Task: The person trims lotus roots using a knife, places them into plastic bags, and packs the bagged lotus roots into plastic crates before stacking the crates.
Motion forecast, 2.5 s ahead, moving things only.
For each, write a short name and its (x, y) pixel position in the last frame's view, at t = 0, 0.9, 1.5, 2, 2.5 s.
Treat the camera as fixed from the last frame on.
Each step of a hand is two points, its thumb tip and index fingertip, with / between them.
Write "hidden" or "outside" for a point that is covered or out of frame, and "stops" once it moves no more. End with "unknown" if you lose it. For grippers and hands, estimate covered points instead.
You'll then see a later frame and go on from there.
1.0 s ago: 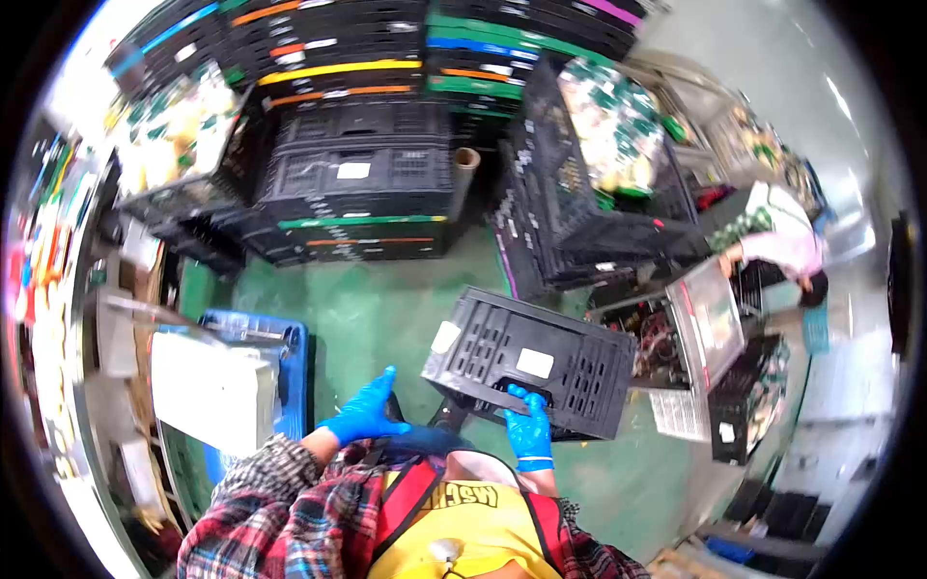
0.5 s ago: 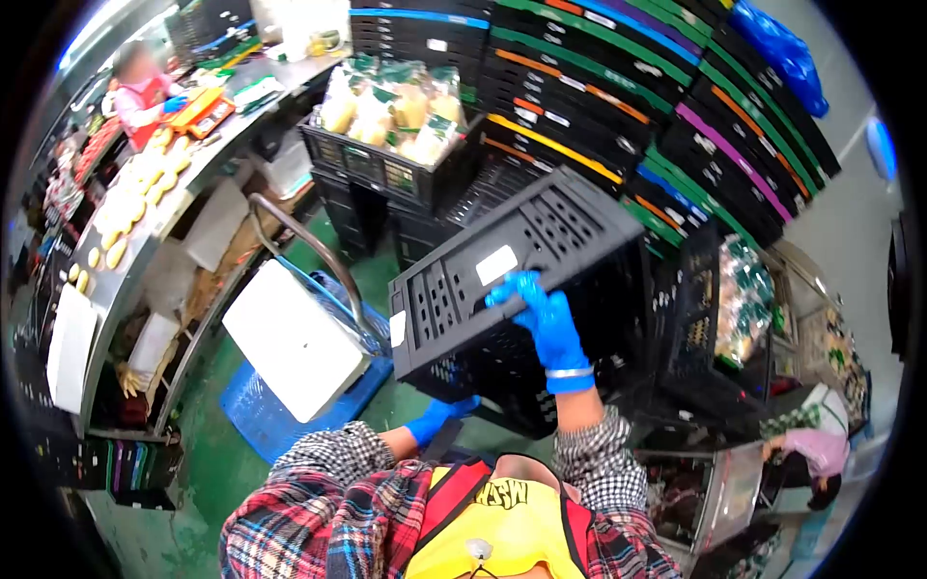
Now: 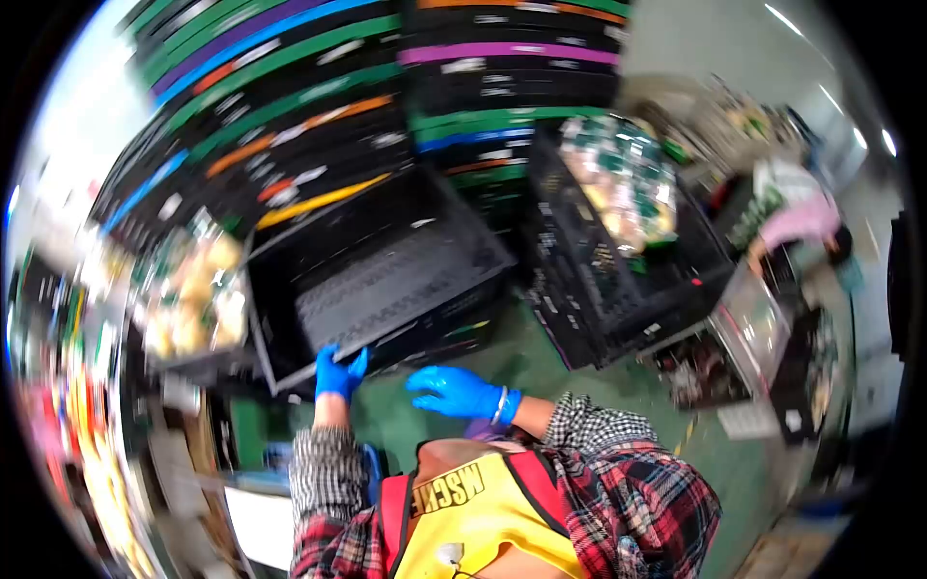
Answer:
blue platform cart with metal handle: (311, 485) (282, 515) (297, 531) (292, 512) (291, 544)
white and teal box-shaped machine: (264, 524) (273, 536) (292, 552) (278, 538) (295, 572)
left hand: (345, 342)/(351, 338) (250, 520)/(253, 523) (277, 556)/(282, 559) (298, 497)/(286, 499) outside
right hand: (417, 404)/(409, 385) (373, 341)/(361, 316) (418, 394)/(411, 360) (553, 276)/(569, 238) (594, 281)/(617, 250)

